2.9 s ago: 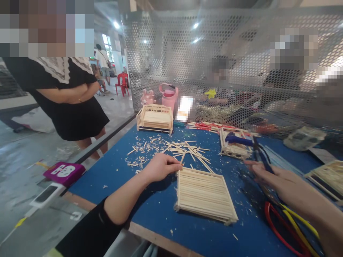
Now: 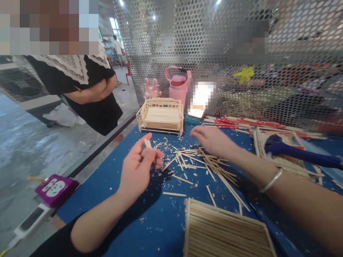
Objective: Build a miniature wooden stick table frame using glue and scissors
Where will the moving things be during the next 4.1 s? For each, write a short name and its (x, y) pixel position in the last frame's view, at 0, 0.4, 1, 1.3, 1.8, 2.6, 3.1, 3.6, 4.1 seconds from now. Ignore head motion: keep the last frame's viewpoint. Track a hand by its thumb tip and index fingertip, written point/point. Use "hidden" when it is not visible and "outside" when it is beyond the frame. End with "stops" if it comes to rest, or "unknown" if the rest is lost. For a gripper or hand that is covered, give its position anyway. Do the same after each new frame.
small bunch of short wooden sticks: (148, 146) (163, 162) (168, 166) (169, 167) (201, 158) (188, 155) (202, 173) (200, 175) (199, 168)
left hand: (156, 147)/(151, 135) (166, 155)/(168, 153) (174, 163)/(175, 164) (177, 165)/(176, 167) (206, 163)/(205, 169) (206, 164)/(194, 169) (215, 185)/(204, 187) (213, 186)/(204, 186) (203, 171)/(202, 172)
right hand: (194, 135)/(190, 140) (189, 173)/(191, 171) (195, 164)/(193, 170) (200, 163)/(193, 170) (228, 160)/(217, 154) (230, 160)/(222, 137) (210, 171)/(207, 166) (203, 176)/(202, 175) (215, 166)/(212, 163)

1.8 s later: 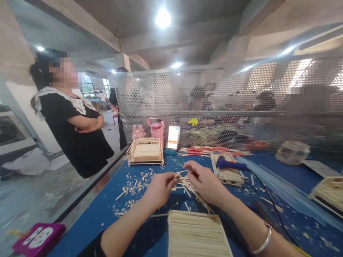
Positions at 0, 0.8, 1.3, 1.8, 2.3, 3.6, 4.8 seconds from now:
small bunch of short wooden sticks: (176, 177) (167, 176) (176, 187) (175, 188) (175, 185) (157, 177) (149, 175)
left hand: (178, 180)/(180, 186) (177, 179)/(173, 187) (184, 192)/(180, 199) (182, 193)/(180, 198) (176, 185)/(179, 188) (163, 180)/(164, 184) (155, 176)/(156, 179)
right hand: (189, 175)/(183, 172) (196, 178)/(190, 163) (179, 183)/(180, 182) (176, 187)/(177, 189) (181, 179)/(181, 179) (193, 179)/(191, 177) (182, 185)/(182, 180)

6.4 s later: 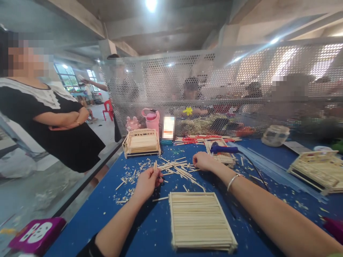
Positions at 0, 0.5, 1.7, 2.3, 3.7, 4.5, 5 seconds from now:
small bunch of short wooden sticks: (155, 168) (156, 167) (157, 172) (159, 172) (166, 178) (168, 175) (157, 168)
left hand: (161, 169)/(161, 173) (161, 169)/(163, 172) (163, 171)/(163, 174) (165, 171)/(165, 174) (169, 175)/(172, 179) (175, 180)/(171, 186) (162, 171)/(160, 179)
right hand: (190, 165)/(189, 162) (186, 168)/(186, 165) (186, 167)/(186, 162) (191, 170)/(191, 164) (166, 180)/(172, 182) (168, 178)/(174, 180) (199, 169)/(194, 159)

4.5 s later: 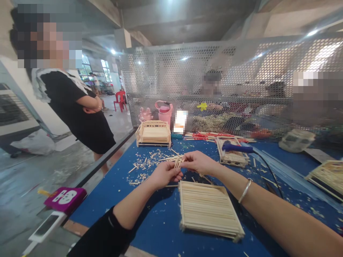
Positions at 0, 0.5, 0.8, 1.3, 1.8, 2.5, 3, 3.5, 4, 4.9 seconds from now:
flat wooden stick table frame: (209, 208) (209, 208) (209, 208) (203, 190) (198, 176) (202, 176) stops
small bunch of short wooden sticks: (178, 163) (167, 157) (157, 169) (175, 196) (162, 167) (237, 204) (231, 197) (229, 197) (229, 197) (219, 192)
left hand: (185, 169)/(181, 174) (172, 160)/(170, 167) (167, 173)/(167, 176) (188, 198)/(185, 196) (172, 168)/(170, 172) (252, 220)/(237, 232) (233, 197)/(225, 200) (231, 204)/(225, 204) (234, 205)/(220, 206) (236, 207)/(226, 204)
right hand: (179, 166)/(184, 169) (209, 162)/(204, 153) (242, 211)/(239, 205) (220, 210)/(227, 217) (214, 195)/(225, 202) (223, 200)/(208, 197) (229, 194)/(228, 194) (235, 195)/(233, 193) (227, 198)/(227, 195) (229, 193)/(221, 181)

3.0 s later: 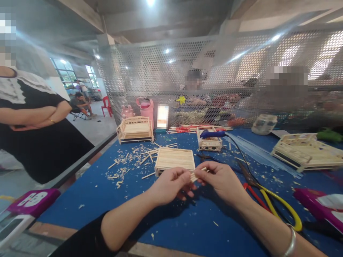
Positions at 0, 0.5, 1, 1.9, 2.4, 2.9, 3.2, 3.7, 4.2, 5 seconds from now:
small bunch of short wooden sticks: (196, 175) (194, 174) (195, 175) (187, 172) (190, 176) (194, 178) (195, 178) (196, 176) (203, 172) (198, 180)
left hand: (195, 172)/(194, 180) (195, 180)/(193, 183) (197, 179)/(190, 186) (198, 181)/(194, 183) (202, 186)/(198, 190) (202, 188)/(196, 192) (198, 183)/(200, 183) (199, 190)/(195, 197) (198, 191)/(199, 188) (200, 196)/(197, 200)
right hand: (193, 171)/(196, 173) (196, 170)/(199, 171) (193, 176)/(195, 174) (195, 172)/(190, 163) (189, 178)/(190, 184) (195, 169)/(195, 174) (194, 168)/(195, 174) (195, 168)/(197, 174) (203, 163)/(202, 167) (194, 177)/(196, 179)

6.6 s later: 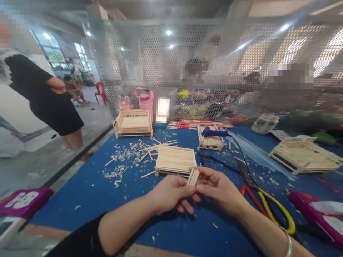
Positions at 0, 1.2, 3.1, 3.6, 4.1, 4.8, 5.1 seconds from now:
scissors with red and yellow handles: (255, 190) (255, 190) hidden (223, 190) (231, 199) (234, 203) (236, 204)
small bunch of short wooden sticks: (193, 178) (197, 182) (178, 174) (183, 166) (183, 167) (183, 171) (177, 172)
left hand: (204, 190)/(200, 199) (209, 197)/(204, 195) (186, 176)/(186, 177) (192, 169)/(189, 173) (190, 170)/(188, 179) (191, 174)/(186, 178) (185, 171)/(182, 175)
right hand: (196, 189)/(188, 173) (193, 182)/(195, 190) unknown

